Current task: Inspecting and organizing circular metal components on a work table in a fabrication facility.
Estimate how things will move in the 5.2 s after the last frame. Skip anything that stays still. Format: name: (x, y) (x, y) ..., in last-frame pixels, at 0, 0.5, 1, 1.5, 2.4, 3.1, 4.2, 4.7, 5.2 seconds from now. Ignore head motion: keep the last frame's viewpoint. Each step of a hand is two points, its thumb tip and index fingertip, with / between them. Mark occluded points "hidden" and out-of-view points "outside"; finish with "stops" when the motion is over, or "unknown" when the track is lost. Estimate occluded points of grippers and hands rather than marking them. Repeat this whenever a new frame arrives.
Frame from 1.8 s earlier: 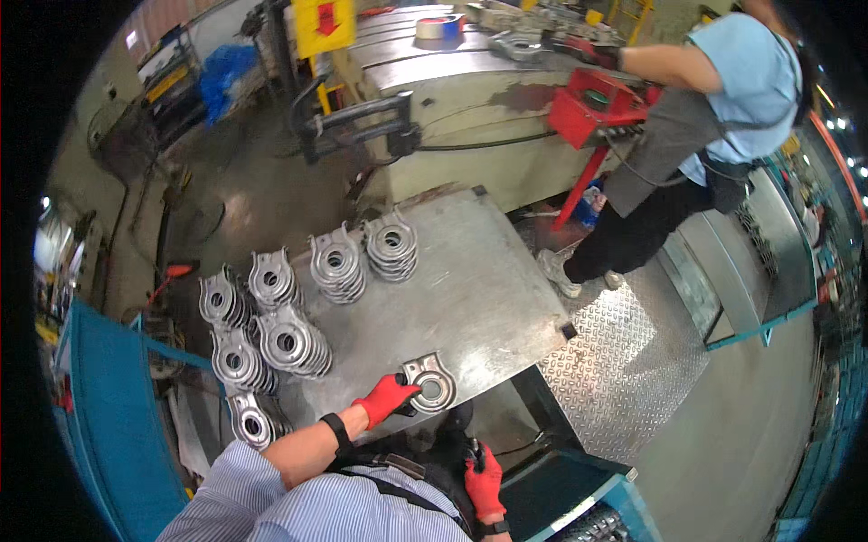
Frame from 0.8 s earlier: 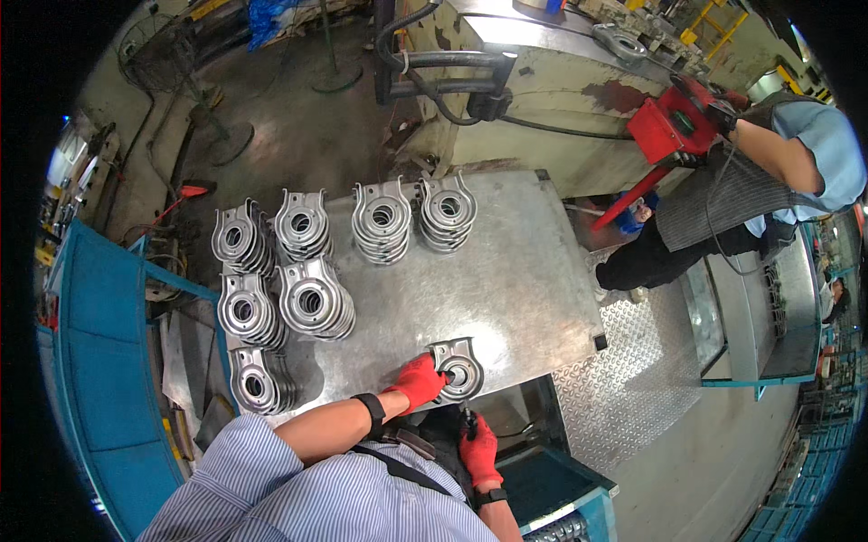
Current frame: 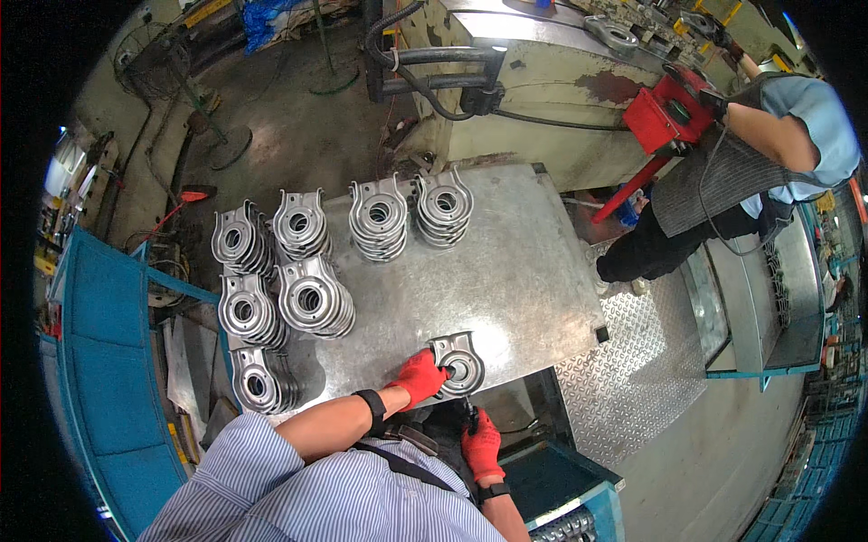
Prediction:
round stamped metal bracket: (458, 366) (459, 366) (458, 366) (458, 367) (395, 215) (377, 204) stops
round stamped metal bracket: (612, 31) (612, 31) (612, 31) (612, 31) (612, 31) (612, 31) (608, 35) (589, 46) (579, 108)
round stamped metal bracket: hidden hidden hidden hidden (619, 38) (619, 38) (614, 40) (595, 50) (593, 118)
black handheld deburring tool: (471, 415) (471, 417) (474, 418) (474, 419) (509, 429) hidden hidden hidden hidden
left hand: (448, 371)/(435, 360) (450, 371)/(434, 361) (450, 371)/(434, 360) (452, 372)/(446, 362) (369, 215)/(364, 214) (358, 200)/(342, 187) (629, 62)/(620, 31) (591, 65)/(602, 33) (599, 79)/(588, 58)
right hand: (465, 426)/(473, 410) (465, 427)/(474, 410) (472, 424)/(483, 407) (468, 426)/(476, 409) (501, 425)/(504, 418) (519, 429)/(527, 419) (527, 495)/(522, 498) (520, 488)/(530, 484) (515, 470)/(516, 471)

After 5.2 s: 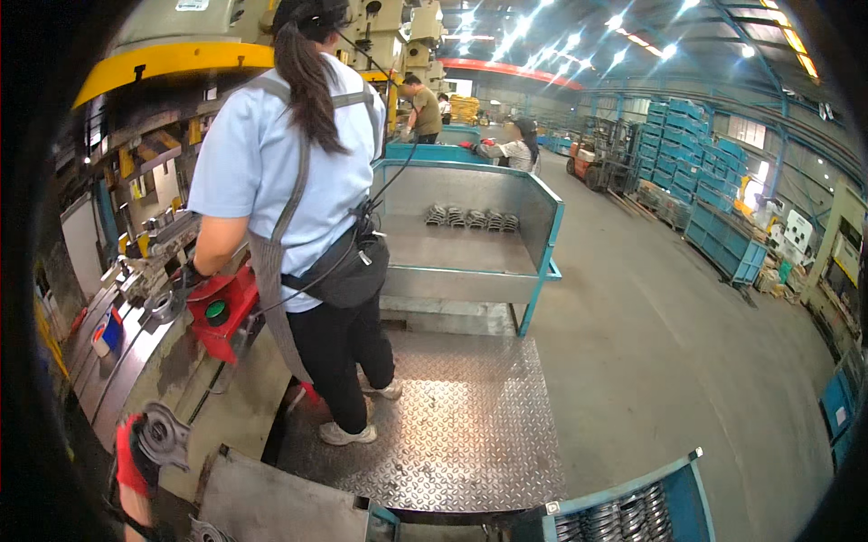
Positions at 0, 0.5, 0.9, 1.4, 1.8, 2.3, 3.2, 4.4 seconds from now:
round stamped metal bracket: (163, 434) outside outside outside outside outside stops
round stamped metal bracket: (165, 439) outside outside stops
left hand: (144, 409)/(136, 392) outside outside outside outside outside stops

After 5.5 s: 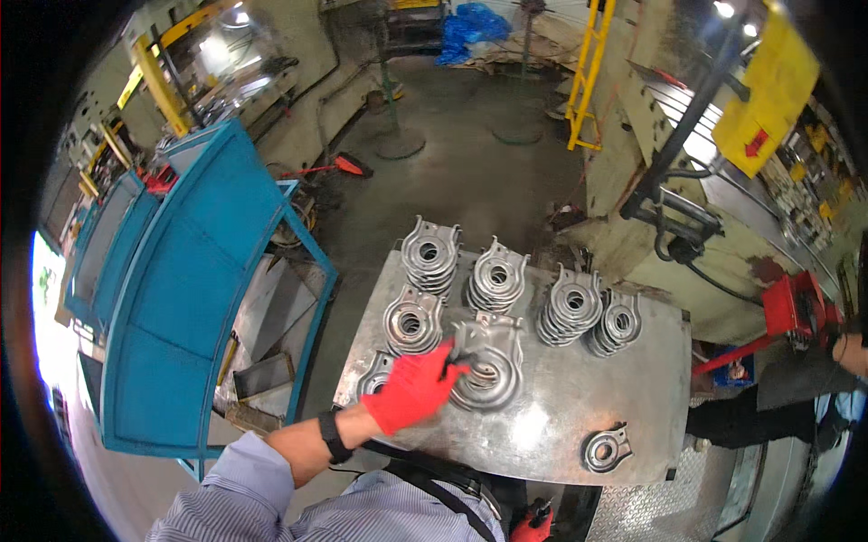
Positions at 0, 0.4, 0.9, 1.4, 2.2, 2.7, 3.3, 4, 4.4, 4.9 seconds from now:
round stamped metal bracket: (486, 367) (391, 379) (390, 388) (398, 388) stops
round stamped metal bracket: (605, 449) (605, 449) (605, 449) (605, 449) (597, 443) (577, 461) stops
black handheld deburring tool: (541, 514) (543, 508) (544, 512) (544, 524) (559, 527) (556, 509) stops
left hand: (458, 371)/(452, 344) (372, 369)/(367, 351) (373, 381)/(366, 367) (392, 379)/(388, 353) (582, 455)/(584, 430) (568, 463)/(564, 458) stops
right hand: (535, 507)/(543, 503) (531, 505)/(541, 505) (533, 511)/(542, 513) (537, 521)/(548, 516) (551, 528)/(562, 522) (547, 514)/(562, 506) (544, 509)/(559, 501) (546, 510)/(559, 500) (547, 510)/(562, 499) (552, 511)/(568, 501)

